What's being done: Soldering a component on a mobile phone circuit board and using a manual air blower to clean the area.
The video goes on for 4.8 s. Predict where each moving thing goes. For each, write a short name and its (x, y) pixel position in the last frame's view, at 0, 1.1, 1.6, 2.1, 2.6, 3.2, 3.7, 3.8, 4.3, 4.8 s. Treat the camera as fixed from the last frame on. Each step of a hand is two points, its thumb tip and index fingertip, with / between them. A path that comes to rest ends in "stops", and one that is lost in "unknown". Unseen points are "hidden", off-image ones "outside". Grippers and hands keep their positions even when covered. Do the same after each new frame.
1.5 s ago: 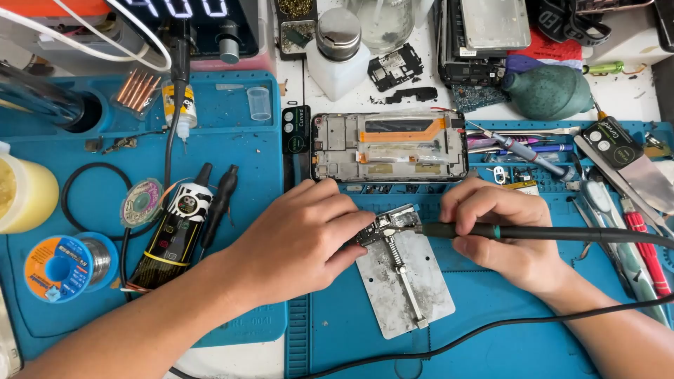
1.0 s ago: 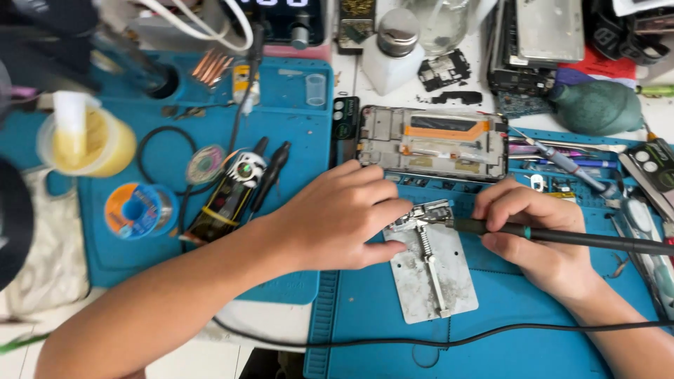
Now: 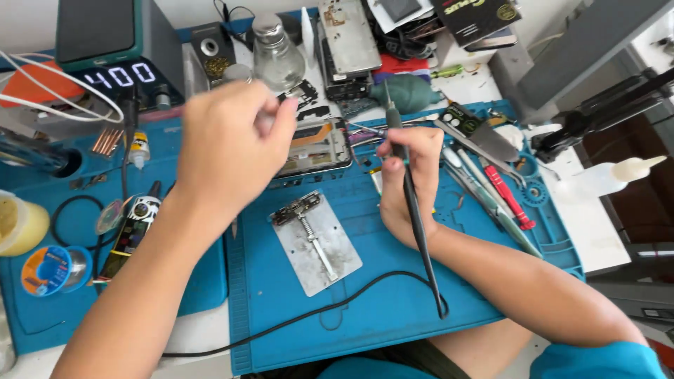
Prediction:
black and green soldering iron: (401, 156) (363, 155) (363, 172) (360, 198) (355, 204) (355, 208) (352, 205) (352, 205) (352, 201) (355, 195)
green rubber air blower: (406, 94) (260, 133) (228, 206) (214, 193) (221, 215) (233, 234) (242, 236) (241, 237) (237, 224) (238, 228)
left hand: (292, 101)/(271, 133) (291, 163)/(239, 110) (238, 216)/(226, 190) (233, 221)/(226, 167) (248, 246)/(225, 195) (233, 235)/(238, 220) (247, 241)/(248, 217) (238, 245)/(245, 222) (258, 232)/(244, 201) (239, 231)/(242, 211)
right hand: (397, 161)/(391, 136) (342, 174)/(337, 167) (353, 169)/(331, 160) (332, 207)/(330, 202) (328, 212)/(330, 204) (327, 215)/(329, 209) (327, 216)/(326, 209) (326, 216)/(326, 210) (324, 214)/(327, 207) (329, 211)/(330, 203)

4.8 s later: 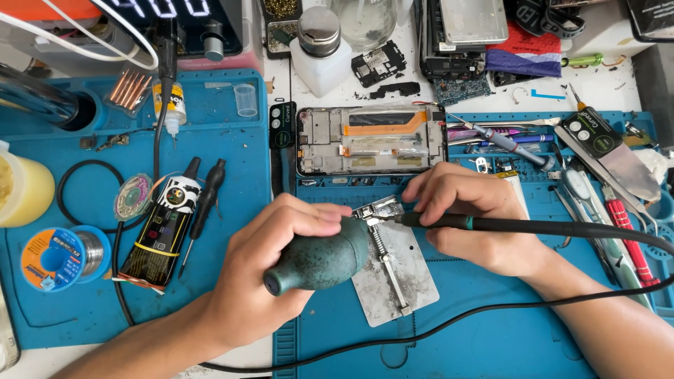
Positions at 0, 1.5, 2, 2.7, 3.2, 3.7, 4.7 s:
left hand: (319, 258)/(330, 235) (354, 279)/(328, 227) (356, 280)/(328, 223) (358, 282)/(327, 224) (357, 278)/(326, 228) (355, 274)/(323, 221) (355, 285)/(324, 222)
right hand: (425, 233)/(433, 228) (426, 228)/(433, 223) (424, 227)/(429, 223) (430, 229)/(432, 226) (427, 226)/(433, 224) (425, 226)/(435, 222) (423, 240)/(430, 241)

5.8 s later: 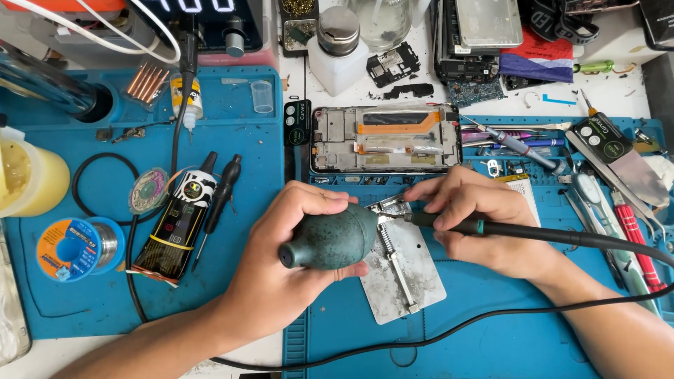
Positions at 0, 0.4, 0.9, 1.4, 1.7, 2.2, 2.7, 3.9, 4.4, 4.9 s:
green rubber air blower: (333, 239) (330, 239) (326, 237) (328, 239) (329, 244) (328, 250) (329, 247) (344, 267) (340, 271) (338, 261)
left hand: (366, 272)/(342, 211) (366, 275)/(341, 211) (364, 271)/(333, 207) (353, 266)/(338, 217) (358, 259)/(335, 227) (354, 259)/(334, 233) (358, 263)/(335, 230) (341, 266)/(354, 243) (329, 275)/(342, 259) (342, 265)/(346, 240)

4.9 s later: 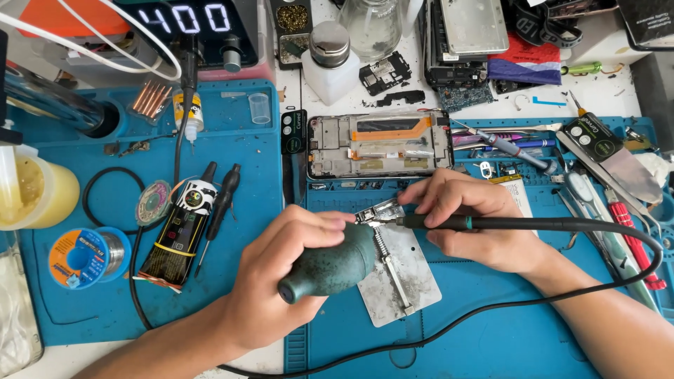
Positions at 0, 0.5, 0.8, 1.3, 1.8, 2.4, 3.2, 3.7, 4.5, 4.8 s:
black and green soldering iron: (470, 222) (469, 217) (470, 215) (470, 215) (473, 211) (473, 217) (470, 220) (468, 227) (467, 236) (467, 238)
green rubber air blower: (332, 262) (328, 264) (328, 261) (331, 264) (329, 260) (318, 251) (328, 259) (333, 272) (327, 257) (327, 263)
left hand: (336, 266)/(339, 242) (331, 269)/(332, 244) (338, 268)/(333, 238) (338, 270)/(336, 235) (342, 268)/(336, 234) (357, 280)/(320, 215) (362, 287)/(332, 225) (340, 273)/(349, 254) (354, 275)/(334, 228) (333, 269)/(335, 249)
right hand: (426, 234)/(436, 229) (426, 231)/(433, 225) (426, 229)/(434, 223) (428, 228)/(436, 223) (429, 224)/(438, 219) (445, 242)/(445, 228) (433, 231)/(437, 227) (429, 234)/(436, 235) (428, 240)/(432, 241) (431, 243)/(433, 243)

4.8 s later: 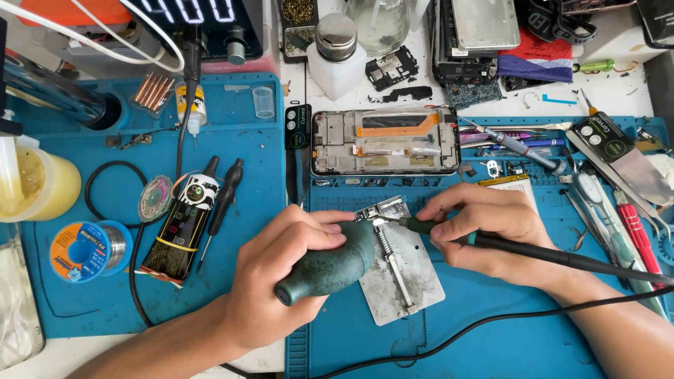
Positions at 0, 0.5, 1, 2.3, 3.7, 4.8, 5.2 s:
black and green soldering iron: (473, 238) (482, 227) (475, 230) (475, 226) stops
left hand: (336, 267)/(339, 247) (363, 276)/(337, 221) (355, 273)/(341, 229) (365, 283)/(341, 226) (361, 272)/(340, 224) (366, 279)/(338, 217) (367, 282)/(337, 214)
right hand: (435, 243)/(438, 243) (440, 237)/(448, 231) (432, 235)/(440, 234) (432, 235)/(438, 229) (433, 234)/(442, 226) (429, 235)/(437, 227) (431, 234)/(436, 227)

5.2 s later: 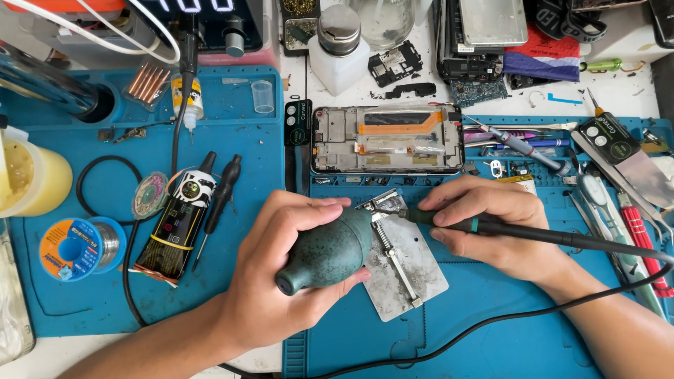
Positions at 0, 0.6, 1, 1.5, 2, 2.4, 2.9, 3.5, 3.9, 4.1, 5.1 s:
black and green soldering iron: (475, 224) (472, 226) (471, 227) (474, 219) (473, 222) (471, 227) (474, 226) (474, 226) (477, 215) (490, 210) (457, 291)
green rubber air blower: (329, 249) (327, 249) (327, 250) (327, 251) (327, 251) (325, 250) (320, 245) (318, 241) (298, 227) (294, 219) (275, 205)
left hand: (368, 284)/(338, 215) (367, 280)/(338, 215) (367, 282)/(336, 214) (365, 281)/(336, 215) (366, 280)/(336, 214) (365, 281)/(335, 213) (361, 276)/(327, 207) (357, 274)/(328, 204) (344, 267)/(303, 189) (339, 256)/(304, 180) (309, 234)/(275, 166)
right hand: (433, 235)/(439, 228) (431, 236)/(436, 227) (428, 231)/(434, 228) (432, 230)/(436, 221) (429, 231)/(437, 223) (427, 232)/(436, 228) (432, 234)/(437, 225) (433, 234)/(439, 225) (454, 212)/(456, 204) (499, 217)/(465, 199) (437, 288)/(443, 305)

